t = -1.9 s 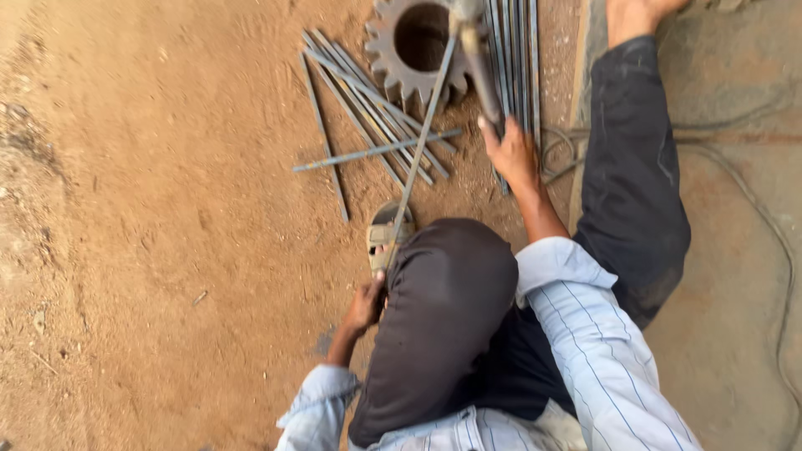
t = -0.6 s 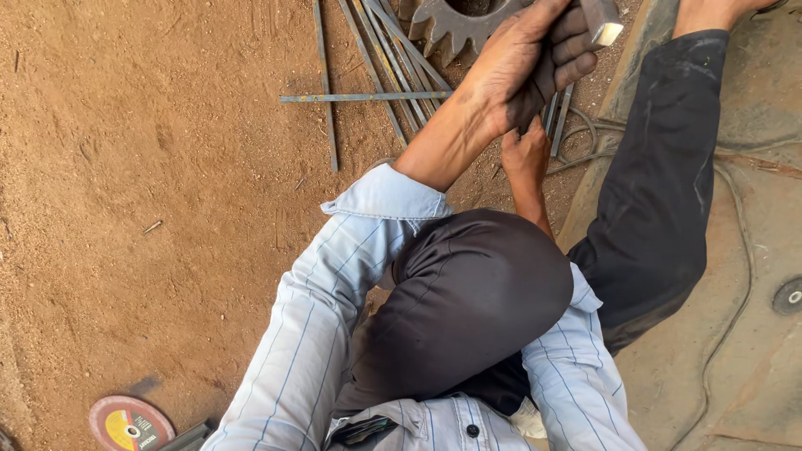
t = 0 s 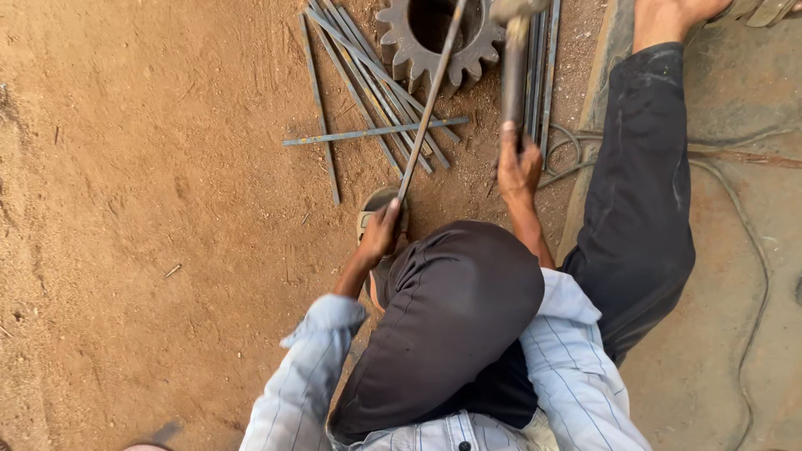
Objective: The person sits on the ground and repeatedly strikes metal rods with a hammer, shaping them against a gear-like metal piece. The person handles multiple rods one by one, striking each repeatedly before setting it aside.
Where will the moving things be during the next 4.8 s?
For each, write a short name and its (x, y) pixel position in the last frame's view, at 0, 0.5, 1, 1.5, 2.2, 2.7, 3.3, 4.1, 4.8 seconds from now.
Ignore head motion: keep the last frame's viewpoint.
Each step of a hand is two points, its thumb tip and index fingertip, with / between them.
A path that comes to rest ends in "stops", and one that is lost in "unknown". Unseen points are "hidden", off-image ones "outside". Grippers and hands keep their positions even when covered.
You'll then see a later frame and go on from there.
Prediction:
hammer with wooden handle: (514, 60) (491, 66) (502, 54) (491, 63) (504, 148) (502, 148) (500, 148) (603, 68) (513, 66)
long square steel rod: (431, 100) (421, 139) (426, 109) (487, 41) (550, 59) (545, 54) (511, 64) (418, 129) (430, 79)
left hand: (394, 200)/(404, 216) (375, 247)/(377, 249) (368, 261)/(371, 272) (480, 54)/(524, 56) (506, 33)/(531, 40) (512, 30)/(537, 50) (500, 24)/(528, 44) (361, 259)/(362, 261) (397, 178)/(405, 200)
right hand: (514, 123)/(503, 141) (494, 117)/(503, 133) (497, 126)/(498, 141) (490, 140)/(503, 141) (488, 137)/(494, 146) (483, 133)/(496, 142) (483, 131)/(488, 143) (557, 125)/(547, 109) (500, 130)/(514, 140)

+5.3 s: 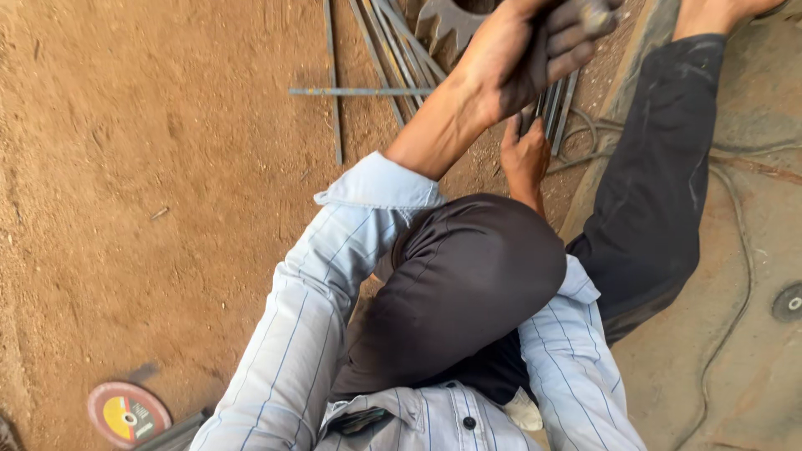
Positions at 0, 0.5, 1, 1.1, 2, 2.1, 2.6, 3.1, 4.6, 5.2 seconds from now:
hammer with wooden handle: (528, 118) (527, 122) (528, 124) (527, 123) (600, 38) (623, 33) (531, 44) (539, 40) (523, 64) (516, 102)
long square steel rod: (595, 15) (602, 28) (604, 30) (603, 30) (452, 70) (458, 59) (365, 130) (113, 322) outside outside
left hand: outside outside/(579, 9) outside/(585, 13) outside/(588, 9) (387, 178)/(390, 187) (392, 173)/(393, 180) (361, 220)/(358, 245) outside/(21, 272) outside outside
right hand: (511, 111)/(526, 117) (510, 112)/(524, 121) (511, 114)/(526, 118) (512, 113)/(526, 118) (558, 102)/(545, 105) (561, 111)/(549, 106) (506, 110)/(523, 122) (511, 94)/(523, 103) (498, 119)/(507, 135) (495, 123)/(506, 134)

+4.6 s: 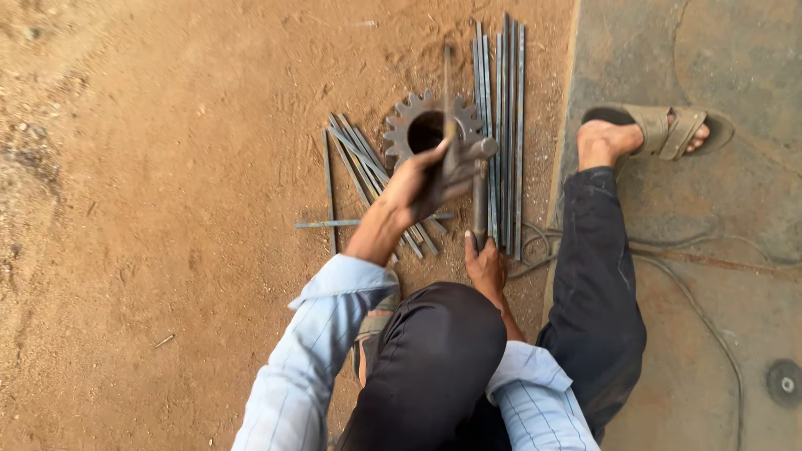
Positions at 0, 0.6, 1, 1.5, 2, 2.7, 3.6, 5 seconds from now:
hammer with wooden handle: (480, 194) (481, 222) (480, 190) (578, 150) (537, 154) (475, 180) stops
long square steel rod: (449, 110) (474, 89) (445, 130) (431, 191) (426, 191) (428, 163) (463, 153) (460, 138)
left hand: (439, 145)/(466, 145) (485, 118)/(511, 136) (422, 206)/(430, 228) (374, 308)/(368, 319) (366, 321)/(358, 323) (394, 261)/(401, 278) (453, 158)/(478, 170) (456, 154)/(479, 165)
right hand: (469, 236)/(478, 249) (466, 239)/(478, 248) (468, 234)/(482, 245) (522, 223)/(516, 215) (510, 212)/(504, 205) (469, 232)/(484, 240) (470, 232)/(479, 238) (477, 230)/(481, 245)

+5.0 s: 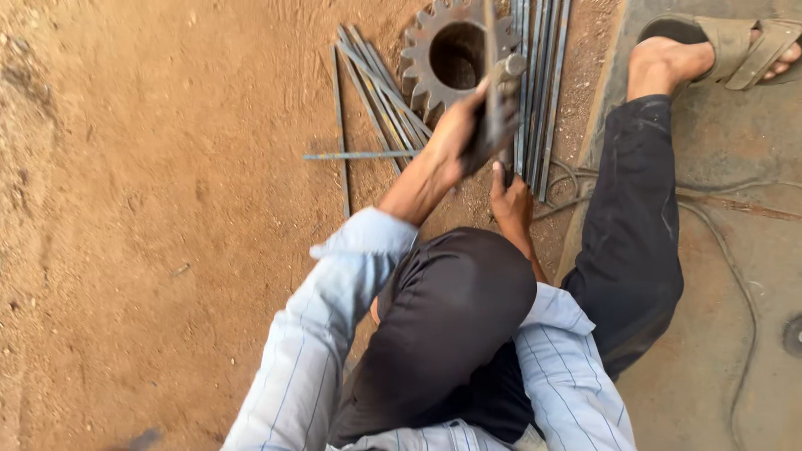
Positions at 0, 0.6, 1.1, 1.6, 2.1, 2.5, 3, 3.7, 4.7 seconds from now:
hammer with wooden handle: (508, 113) (505, 163) (504, 164) (511, 117) (587, 100) (555, 96) (518, 100) (509, 156) (542, 104)
long square steel rod: (491, 56) (541, 62) (538, 68) (443, 140) (437, 147) (437, 137) (434, 121) (530, 70) (428, 154)
left hand: (485, 77)/(511, 91) (518, 46)/(555, 50) (519, 47)/(555, 56) (378, 235)/(380, 255) (368, 285)/(376, 285) (361, 289)/(362, 284) (376, 249)/(382, 244) (502, 53)/(542, 58) (365, 263)/(365, 271)
right hand: (499, 167)/(501, 183) (492, 160)/(498, 177) (493, 163)/(500, 176) (506, 166)/(495, 188) (551, 156)/(534, 157) (527, 142)/(522, 139) (504, 153)/(518, 169) (495, 165)/(508, 179) (540, 146)/(522, 160)

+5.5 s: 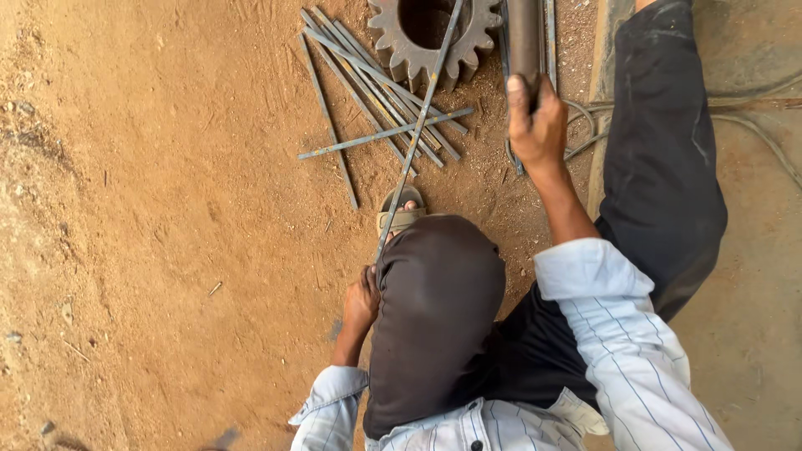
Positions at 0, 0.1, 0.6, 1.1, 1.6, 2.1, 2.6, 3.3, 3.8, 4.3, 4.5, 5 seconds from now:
hammer with wooden handle: (524, 35) (496, 44) (509, 49) (518, 107) (524, 121) (505, 65) (517, 54) (528, 62) (508, 60) (521, 136) hidden hidden
long square steel rod: (420, 125) (421, 123) (423, 50) (506, 12) (461, 58) (431, 87) (433, 123) (432, 119) (460, 51) (528, 21) (542, 25) (546, 25)
left hand: (373, 270)/(371, 267) (373, 269)/(373, 272) (417, 148)/(428, 174) (468, 2)/outside (491, 4)/(522, 1) (424, 130)/(449, 136) (392, 238)/(393, 237) (397, 255)/(383, 240) (451, 97)/(482, 87) (488, 24)/(521, 18) (499, 24)/(523, 31) (498, 26)/(528, 31)
right hand: (513, 88)/(512, 93) (502, 95)/(511, 106) (509, 115)/(521, 129) (506, 117)/(519, 127) (508, 118)/(519, 126) (502, 117)/(509, 129) (526, 104)/(519, 128) (509, 125)/(505, 115) (504, 124)/(515, 139) (501, 131)/(515, 137) stops

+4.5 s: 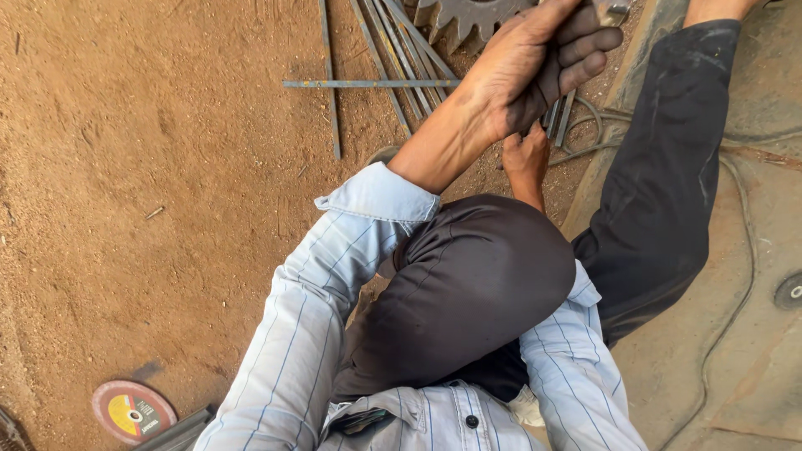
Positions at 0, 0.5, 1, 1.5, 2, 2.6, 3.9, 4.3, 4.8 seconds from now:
hammer with wooden handle: hidden hidden hidden (537, 40) (562, 24) (550, 27) (536, 35) (538, 36) (548, 41)
long square steel rod: (612, 10) (619, 12) (619, 3) (469, 39) (446, 71) (465, 26) hidden hidden hidden
blue-gray square steel rod: (377, 84) (377, 84) (377, 84) (377, 84) (377, 84) (377, 84) (421, 65) (469, 13) (464, 45)
left hand: outside/(587, 11) outside/(595, 13) outside (444, 77)/(461, 102) (356, 212)/(362, 230) (401, 147)/(408, 163) (376, 153)/(376, 150) (430, 102)/(439, 115) (438, 83)/(462, 87)
right hand: (510, 119)/(522, 113) (512, 119)/(522, 117) (511, 113)/(518, 119) (514, 106)/(513, 119) (542, 97)/(528, 104) (531, 98)/(521, 118) (517, 101)/(522, 121) (518, 102)/(524, 119) (530, 102)/(530, 121)

